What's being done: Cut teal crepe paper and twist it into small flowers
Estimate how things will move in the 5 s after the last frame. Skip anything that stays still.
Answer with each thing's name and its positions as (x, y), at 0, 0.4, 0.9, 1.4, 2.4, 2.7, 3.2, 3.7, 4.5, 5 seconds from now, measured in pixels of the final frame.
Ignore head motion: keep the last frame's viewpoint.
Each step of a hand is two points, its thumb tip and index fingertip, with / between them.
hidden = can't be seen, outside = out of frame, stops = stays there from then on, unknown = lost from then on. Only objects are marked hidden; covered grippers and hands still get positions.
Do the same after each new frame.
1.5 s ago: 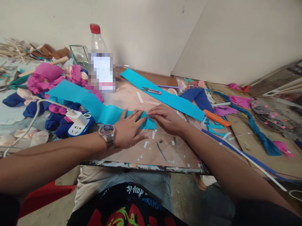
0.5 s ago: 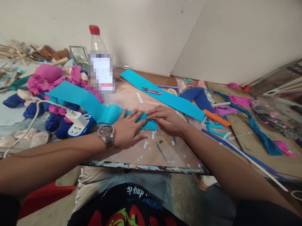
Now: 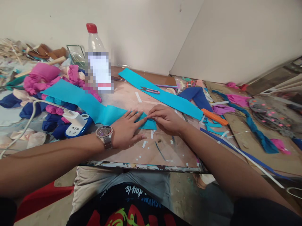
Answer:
right hand: (153, 117)/(146, 120) (155, 117)/(148, 121) (154, 118)/(148, 122) (154, 118)/(148, 122) (159, 118)/(155, 124) (157, 117)/(151, 122) (156, 118)/(148, 122) stops

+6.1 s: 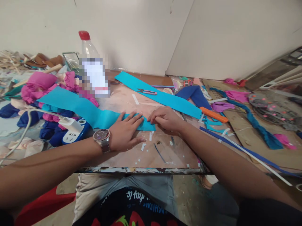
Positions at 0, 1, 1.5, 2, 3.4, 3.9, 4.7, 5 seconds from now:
left hand: (147, 139)/(145, 119) (145, 129)/(141, 106) (138, 117)/(139, 118) (139, 117)/(139, 119) (140, 121)/(140, 124) (141, 120)/(141, 125) (143, 120)/(144, 123) (143, 121)/(144, 123)
right hand: (157, 119)/(152, 124) (151, 120)/(145, 114) (146, 125)/(144, 118) (146, 123)/(147, 121) (144, 128)/(143, 119) (144, 126)/(143, 120) (147, 122)/(144, 121) (147, 122)/(145, 121)

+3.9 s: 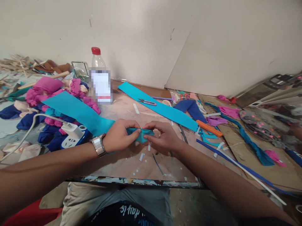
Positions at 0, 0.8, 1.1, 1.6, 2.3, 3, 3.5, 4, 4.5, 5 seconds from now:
right hand: (144, 135)/(143, 130) (147, 131)/(145, 131) (147, 131)/(145, 131) (146, 131)/(145, 132) (146, 132)/(145, 133) (145, 132)/(146, 134) (147, 128)/(147, 130) (146, 130)/(146, 129) (147, 132)/(145, 132) (147, 133)/(143, 132)

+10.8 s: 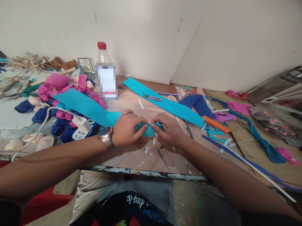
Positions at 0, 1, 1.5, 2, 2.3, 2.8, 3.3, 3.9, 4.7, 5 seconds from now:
left hand: (148, 126)/(147, 127) (149, 127)/(147, 130) (150, 127)/(148, 130) (145, 128)/(150, 129) (141, 127)/(149, 128) (140, 124)/(144, 126) (143, 124)/(146, 126) (149, 127)/(148, 127) (150, 126)/(146, 130) (149, 126)/(143, 131)

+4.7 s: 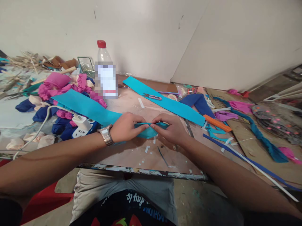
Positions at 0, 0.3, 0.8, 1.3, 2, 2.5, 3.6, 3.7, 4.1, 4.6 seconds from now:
left hand: (150, 125)/(146, 129) (149, 125)/(143, 130) (144, 124)/(148, 126) (151, 128)/(151, 125) (148, 122)/(148, 124) (147, 123)/(151, 121) (145, 122)/(145, 122) (142, 123)/(145, 120) (140, 121)/(144, 118) (148, 123)/(147, 117)

